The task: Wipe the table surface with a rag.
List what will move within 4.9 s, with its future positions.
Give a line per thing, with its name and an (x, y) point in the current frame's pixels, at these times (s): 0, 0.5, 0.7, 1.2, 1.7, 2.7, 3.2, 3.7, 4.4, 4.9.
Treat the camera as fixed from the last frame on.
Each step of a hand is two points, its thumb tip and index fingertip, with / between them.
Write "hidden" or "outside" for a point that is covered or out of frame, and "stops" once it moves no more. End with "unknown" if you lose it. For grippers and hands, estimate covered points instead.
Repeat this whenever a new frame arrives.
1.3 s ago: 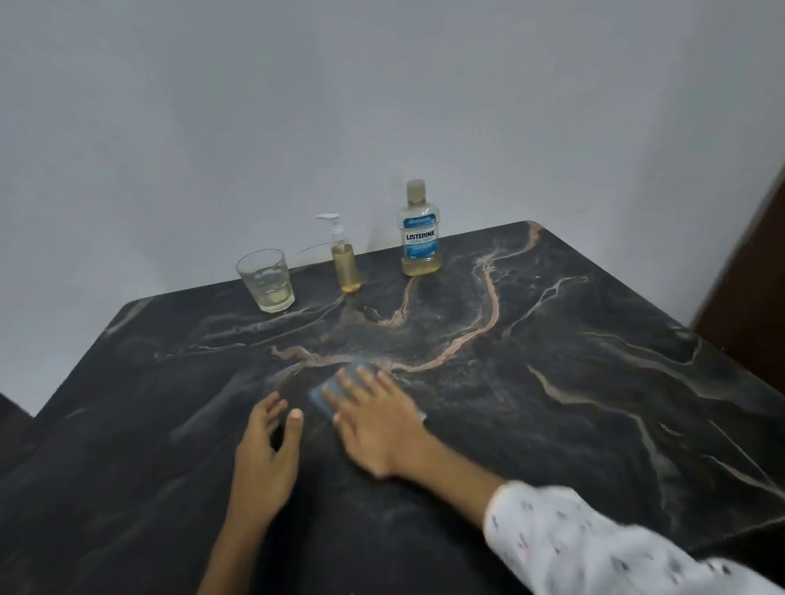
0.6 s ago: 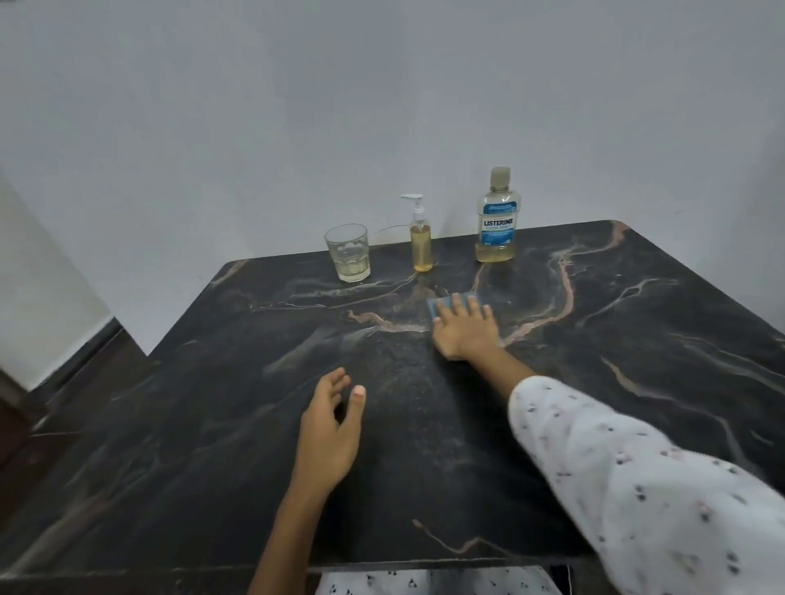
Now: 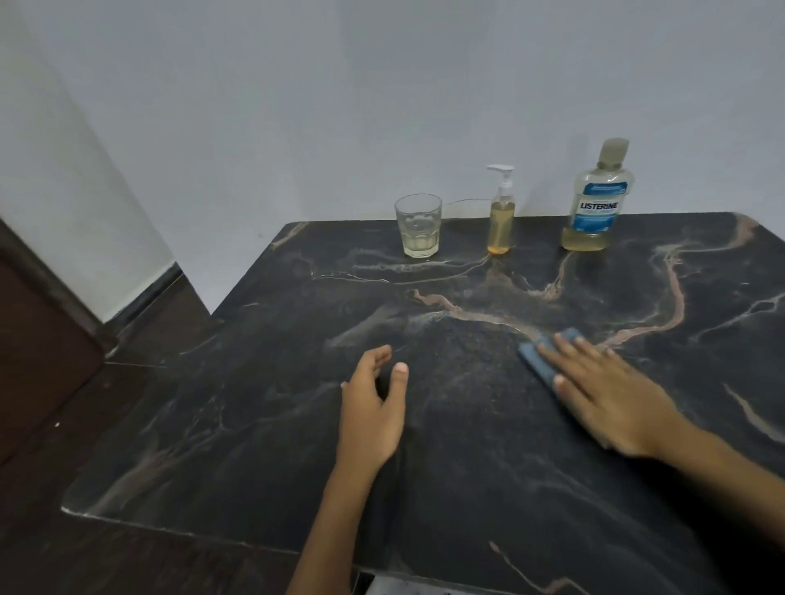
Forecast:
blue rag: (570, 374) (331, 314) (300, 363) outside (719, 431) (509, 444) (510, 446) (494, 444) (337, 297) (336, 250)
left hand: (401, 362)/(394, 343) (317, 375)/(298, 356) (319, 370)/(293, 357) (442, 369)/(416, 344) (439, 379)/(416, 358) (468, 454)/(483, 414) (457, 466)/(468, 402) (454, 467)/(464, 411) (313, 309)/(318, 285) (315, 260)/(321, 243)
right hand: (554, 372)/(542, 331) (305, 320)/(312, 295) (286, 388)/(271, 354) outside (682, 408)/(716, 376) (531, 462)/(511, 408) (527, 504)/(534, 404) (511, 493)/(512, 404) (337, 313)/(354, 277) (335, 262)/(351, 237)

